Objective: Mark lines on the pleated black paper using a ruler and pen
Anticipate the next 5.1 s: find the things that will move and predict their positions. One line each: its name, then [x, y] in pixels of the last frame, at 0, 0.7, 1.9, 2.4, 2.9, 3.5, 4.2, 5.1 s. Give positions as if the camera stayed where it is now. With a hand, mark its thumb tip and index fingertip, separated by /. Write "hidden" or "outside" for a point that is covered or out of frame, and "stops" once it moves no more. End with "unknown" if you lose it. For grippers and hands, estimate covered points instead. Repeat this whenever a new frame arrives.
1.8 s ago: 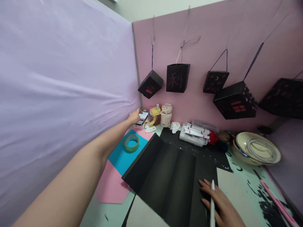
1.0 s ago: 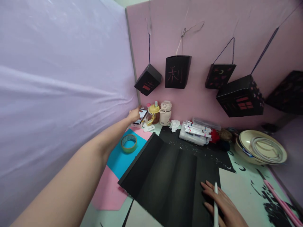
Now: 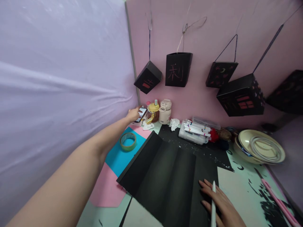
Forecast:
white pen: [214, 204] [214, 205] [212, 210] [212, 210] [212, 211] [215, 208] [228, 210] outside
left hand: [138, 114]/[142, 106] [137, 116]/[143, 108] [136, 125]/[131, 115] [139, 124]/[133, 117] [137, 126]/[132, 117] [167, 218]/[175, 204] outside outside/[200, 221]
right hand: [205, 202]/[200, 189] [205, 201]/[200, 190] [204, 199]/[200, 189] [204, 200]/[200, 190] [204, 200]/[200, 190] [207, 199]/[202, 189] [219, 200]/[217, 187] outside

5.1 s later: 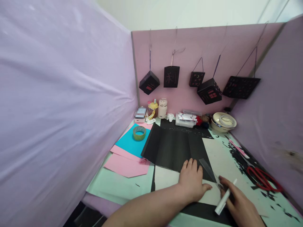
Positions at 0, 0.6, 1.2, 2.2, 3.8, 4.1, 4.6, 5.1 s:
white pen: [226, 197] [226, 196] [241, 187] [242, 204] [238, 172] [237, 173] [225, 165] [212, 158]
clear plastic ruler: [211, 175] [214, 172] [230, 169] [231, 174] [225, 175] [222, 170] [211, 159] [199, 148]
left hand: [213, 185]/[201, 166] [212, 183]/[201, 165] [208, 179]/[201, 164] [211, 182]/[203, 165] [211, 182]/[203, 166] [212, 185]/[204, 168] unknown
right hand: [220, 191]/[218, 181] [228, 190]/[219, 179] [237, 180]/[237, 175] [228, 195]/[230, 181] [227, 172]/[236, 169] [228, 169]/[237, 170] unknown

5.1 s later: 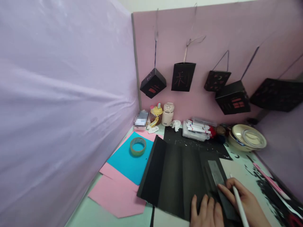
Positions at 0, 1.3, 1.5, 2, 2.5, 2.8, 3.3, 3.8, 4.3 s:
white pen: [239, 202] [242, 219] [238, 218] [231, 202] [255, 208] [249, 207] [249, 209] [252, 206] [269, 203]
clear plastic ruler: [219, 183] [222, 206] [223, 207] [215, 200] [214, 198] [208, 184] [208, 184] [212, 194] outside
left hand: [217, 214]/[218, 205] [218, 196]/[215, 188] [228, 208]/[221, 192] [214, 197]/[211, 185] [217, 198]/[221, 194] [207, 191]/[214, 188] [205, 185]/[213, 187] [213, 194]/[213, 201] outside
right hand: [220, 185]/[230, 192] [223, 209]/[228, 203] [219, 207]/[227, 202] [220, 191]/[224, 192] [234, 193]/[239, 192] [230, 194]/[235, 191] [228, 195]/[234, 193] [231, 189]/[231, 191] [257, 187]/[245, 186]

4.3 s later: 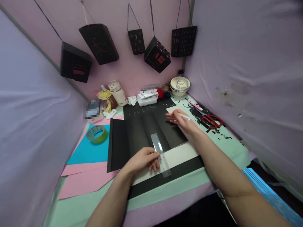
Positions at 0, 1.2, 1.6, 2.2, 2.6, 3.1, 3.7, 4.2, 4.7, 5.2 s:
white pen: [182, 116] [173, 125] [165, 136] [163, 139] stops
clear plastic ruler: [160, 154] [161, 150] [157, 149] [156, 148] [156, 148] [158, 152] stops
left hand: [163, 153]/[158, 161] [164, 150]/[159, 159] [159, 149]/[156, 156] [154, 146]/[154, 142] [157, 151]/[157, 140] stops
right hand: [174, 111]/[173, 115] [170, 126]/[172, 123] [159, 140]/[159, 134] [158, 144]/[154, 135] [160, 141]/[157, 137] stops

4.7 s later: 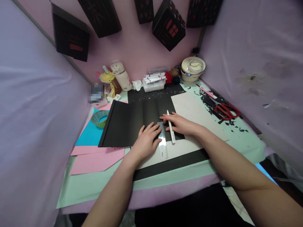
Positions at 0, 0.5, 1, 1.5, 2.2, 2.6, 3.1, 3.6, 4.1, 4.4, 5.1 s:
white pen: [170, 127] [171, 127] [171, 127] [171, 127] [177, 119] [206, 99] [174, 110] [172, 111] [172, 110] [172, 110] [174, 120]
pleated black paper: [142, 120] [142, 120] [142, 120] [142, 120] [142, 120] [142, 120] [142, 120] [142, 120] [142, 120] [142, 120] [149, 118]
right hand: [166, 129]/[162, 124] [166, 129]/[161, 124] [166, 129]/[161, 124] [166, 129]/[161, 124] [167, 113]/[163, 110] [187, 95]/[184, 95] [164, 117]/[166, 118] [162, 118]/[165, 119] [162, 118]/[165, 120] [163, 118]/[166, 119] [170, 122]/[168, 116]

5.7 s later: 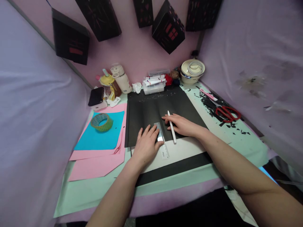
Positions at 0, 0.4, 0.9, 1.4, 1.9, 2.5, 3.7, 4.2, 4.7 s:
clear plastic ruler: [161, 140] [165, 144] [169, 148] [170, 149] [170, 151] [171, 152] [168, 147] [166, 144] [165, 144]
left hand: [163, 141]/[160, 130] [163, 142]/[164, 132] [168, 147]/[168, 136] [167, 147]/[167, 137] [168, 147]/[168, 140] [169, 150]/[168, 137] [165, 144]/[165, 135] [162, 141]/[163, 133] [162, 140]/[163, 133]

